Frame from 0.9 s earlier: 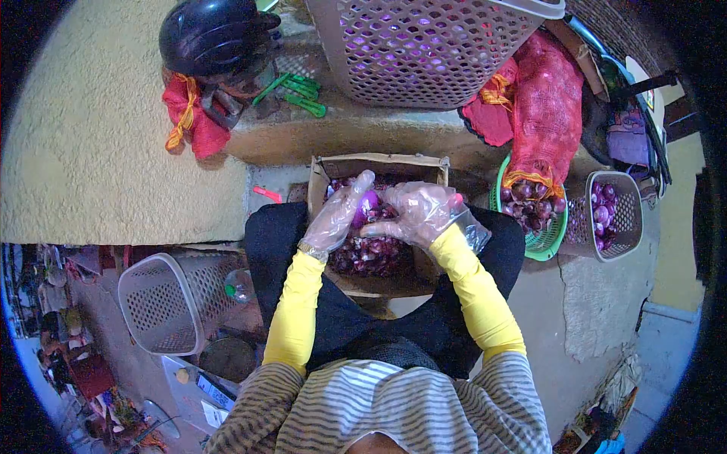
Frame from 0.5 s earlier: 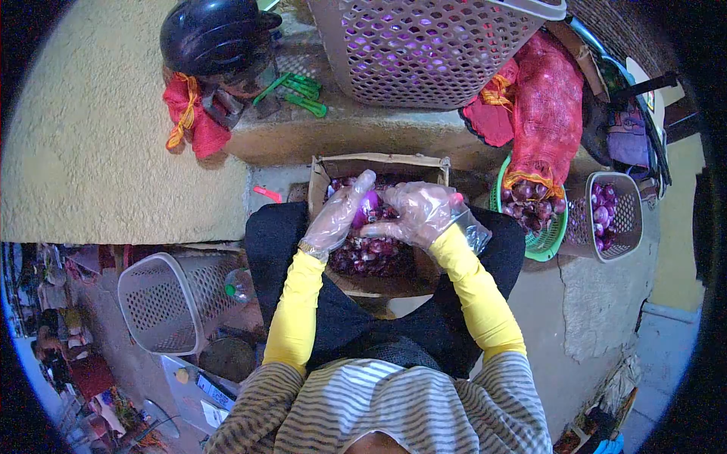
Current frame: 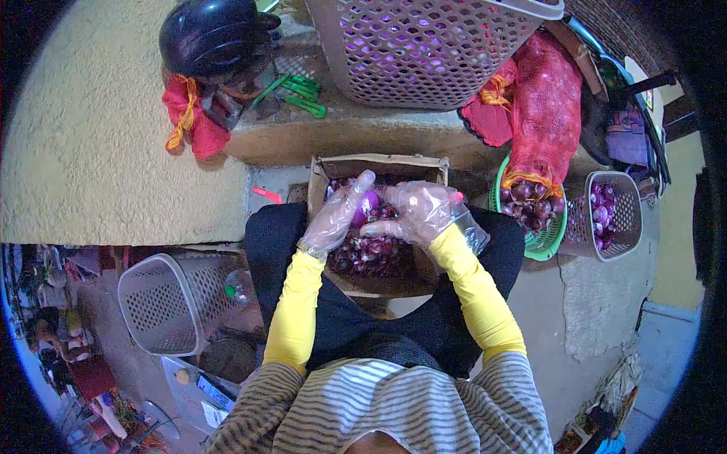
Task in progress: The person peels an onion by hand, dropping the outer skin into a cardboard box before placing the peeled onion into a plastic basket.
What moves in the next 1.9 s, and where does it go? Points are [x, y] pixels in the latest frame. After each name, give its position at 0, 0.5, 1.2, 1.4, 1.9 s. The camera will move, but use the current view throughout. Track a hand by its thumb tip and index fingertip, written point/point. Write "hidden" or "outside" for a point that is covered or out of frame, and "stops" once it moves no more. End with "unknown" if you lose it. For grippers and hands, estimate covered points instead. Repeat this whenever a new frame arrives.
left hand: [371, 186]/[380, 182] [362, 205]/[374, 173] [359, 206]/[368, 178] [367, 209]/[376, 180] [358, 188]/[375, 182]
right hand: [367, 234]/[388, 199] [367, 235]/[385, 196] [369, 235]/[380, 198] [370, 224]/[379, 197] [380, 216]/[384, 208]

